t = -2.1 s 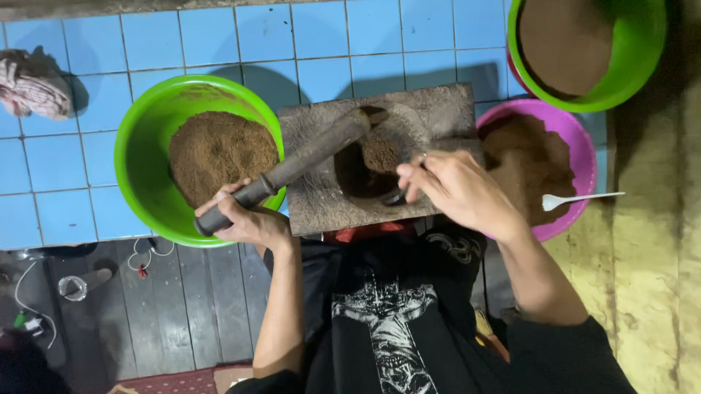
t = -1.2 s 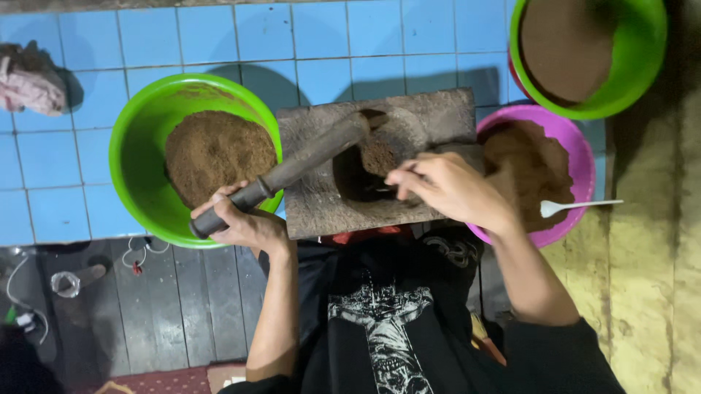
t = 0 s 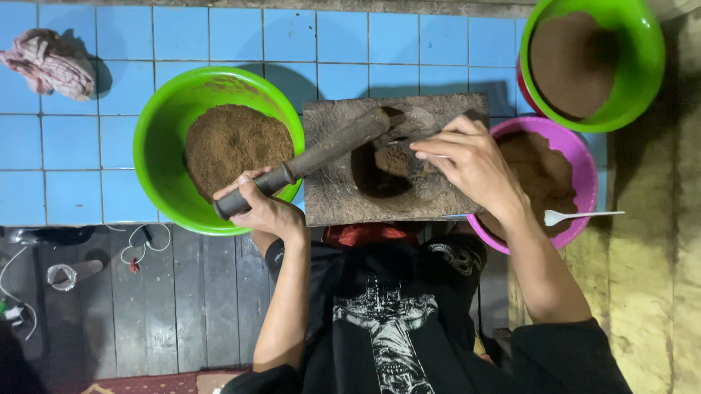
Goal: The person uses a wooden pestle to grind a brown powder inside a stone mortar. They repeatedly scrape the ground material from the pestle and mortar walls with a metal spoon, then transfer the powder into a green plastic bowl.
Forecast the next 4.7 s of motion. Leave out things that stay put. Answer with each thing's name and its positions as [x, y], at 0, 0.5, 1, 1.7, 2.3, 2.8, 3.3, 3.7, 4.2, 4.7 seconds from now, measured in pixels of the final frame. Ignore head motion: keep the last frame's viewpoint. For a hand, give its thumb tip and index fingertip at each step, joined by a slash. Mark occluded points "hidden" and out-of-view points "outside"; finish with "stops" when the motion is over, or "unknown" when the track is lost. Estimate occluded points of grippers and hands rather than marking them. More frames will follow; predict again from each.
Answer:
wooden pestle: [302, 164] [302, 163] [304, 163] [302, 164] [306, 164] [303, 161] [340, 148] [390, 160] [399, 173] [404, 169]
metal spoon: [416, 138] [422, 128] [418, 131] [436, 154] [418, 176] [484, 149] [488, 144] [489, 148] stops
left hand: [244, 177]/[240, 184] [244, 175]/[240, 184] [244, 175]/[241, 185] [240, 176]/[241, 186] [243, 175]/[244, 183] [228, 151]/[236, 164] [270, 123]/[302, 155] [379, 141]/[384, 176] [375, 170]/[382, 204] [392, 151]/[396, 189]
right hand: [426, 154]/[416, 151] [428, 142]/[420, 141] [422, 143]/[415, 144] [443, 157]/[436, 154] [420, 184]/[410, 178] [515, 146]/[499, 147] [529, 162]/[511, 155] [533, 165]/[508, 161] stops

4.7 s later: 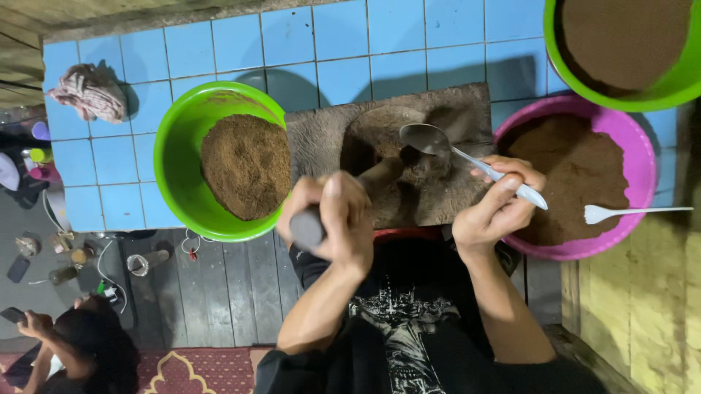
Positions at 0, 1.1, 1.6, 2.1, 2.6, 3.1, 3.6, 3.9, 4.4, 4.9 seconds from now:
wooden pestle: [356, 193] [383, 179] [383, 172] [363, 190] [365, 177] [364, 186] [379, 186] [361, 191] [372, 177] [381, 177]
left hand: [339, 176]/[350, 214] [377, 173]/[376, 206] [375, 160]/[375, 191] [344, 190]/[352, 228] [365, 166]/[365, 198] [361, 178]/[357, 211] [372, 180]/[372, 212] [358, 171]/[360, 204] [375, 175]/[373, 204] [390, 172]/[387, 202]

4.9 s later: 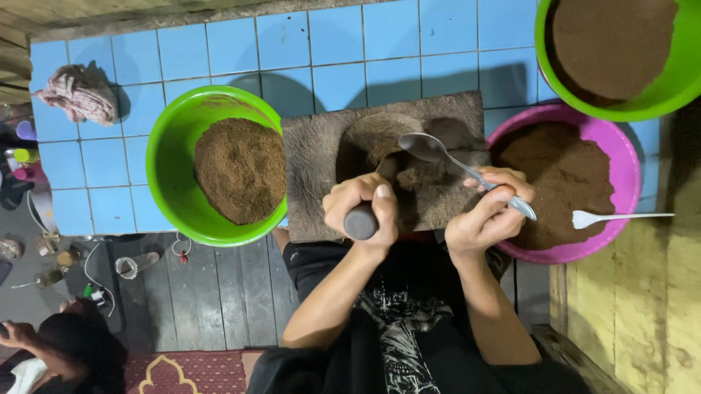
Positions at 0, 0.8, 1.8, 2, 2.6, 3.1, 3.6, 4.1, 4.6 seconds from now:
wooden pestle: [377, 186] [375, 185] [353, 197] [369, 190] [368, 193] [356, 196] [371, 187] [364, 197] [357, 206]
left hand: [386, 182]/[382, 211] [377, 176]/[374, 208] [358, 197]/[350, 231] [376, 190]/[368, 219] [370, 188]/[376, 205] [358, 206]/[354, 229] [376, 189]/[370, 217] [373, 201]/[362, 229] [354, 207]/[360, 237]

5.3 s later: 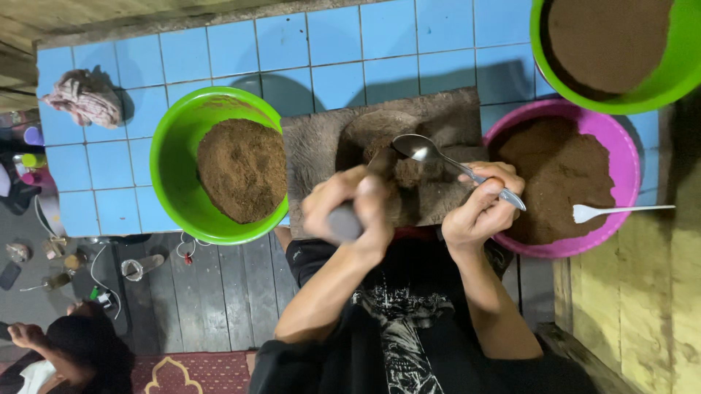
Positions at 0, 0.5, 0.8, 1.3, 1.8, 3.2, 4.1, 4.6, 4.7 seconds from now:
wooden pestle: [369, 184] [360, 187] [373, 173] [356, 202] [368, 174] [356, 184] [369, 176] [344, 184] [352, 185]
left hand: [359, 175]/[376, 193] [370, 184]/[359, 218] [375, 163]/[369, 192] [345, 204]/[345, 236] [362, 154]/[363, 192] [345, 159]/[357, 192] [383, 173]/[369, 197] [325, 161]/[338, 204] [345, 166]/[354, 198]

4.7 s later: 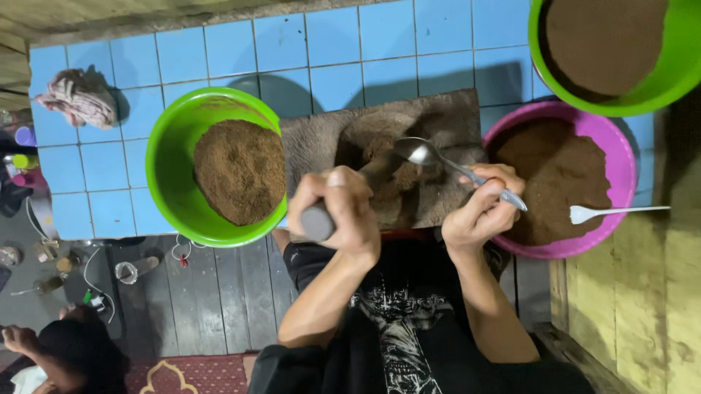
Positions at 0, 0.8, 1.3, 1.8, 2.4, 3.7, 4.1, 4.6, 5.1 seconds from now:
wooden pestle: [355, 188] [376, 185] [359, 208] [359, 187] [370, 180] [363, 187] [374, 192] [373, 185] [345, 215]
left hand: [348, 169]/[357, 201] [383, 183]/[377, 211] [358, 205]/[357, 229] [349, 164]/[358, 201] [359, 164]/[364, 195] [363, 179]/[360, 206] [381, 185]/[375, 216] [378, 177]/[380, 206] [338, 225]/[345, 251]

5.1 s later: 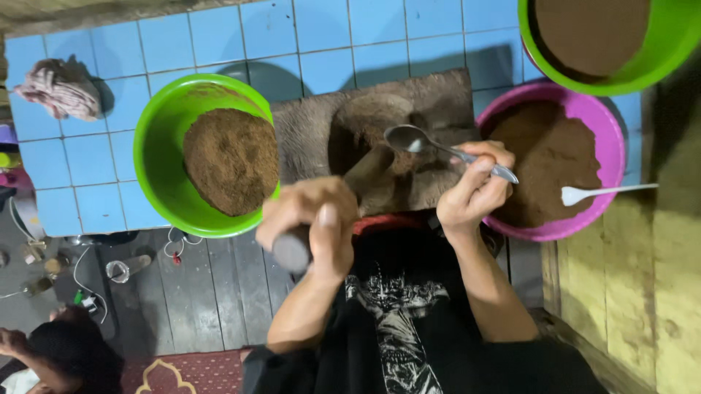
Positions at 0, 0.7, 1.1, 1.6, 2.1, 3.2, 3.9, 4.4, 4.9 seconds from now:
wooden pestle: [342, 195] [346, 194] [354, 175] [362, 167] [353, 177] [361, 171] [355, 184] [368, 180] [377, 180]
left hand: [335, 204]/[342, 232] [332, 206]/[345, 234] [347, 163]/[352, 196] [354, 155]/[356, 190] [353, 161]/[360, 192] [361, 166]/[360, 196] [349, 173]/[354, 198] [369, 176]/[368, 205] [385, 177]/[387, 203]
right hand: [491, 158]/[466, 151] [489, 163]/[469, 152] [493, 163]/[472, 154] [492, 162]/[471, 156] [500, 165]/[479, 156] [491, 160]/[470, 153] stops

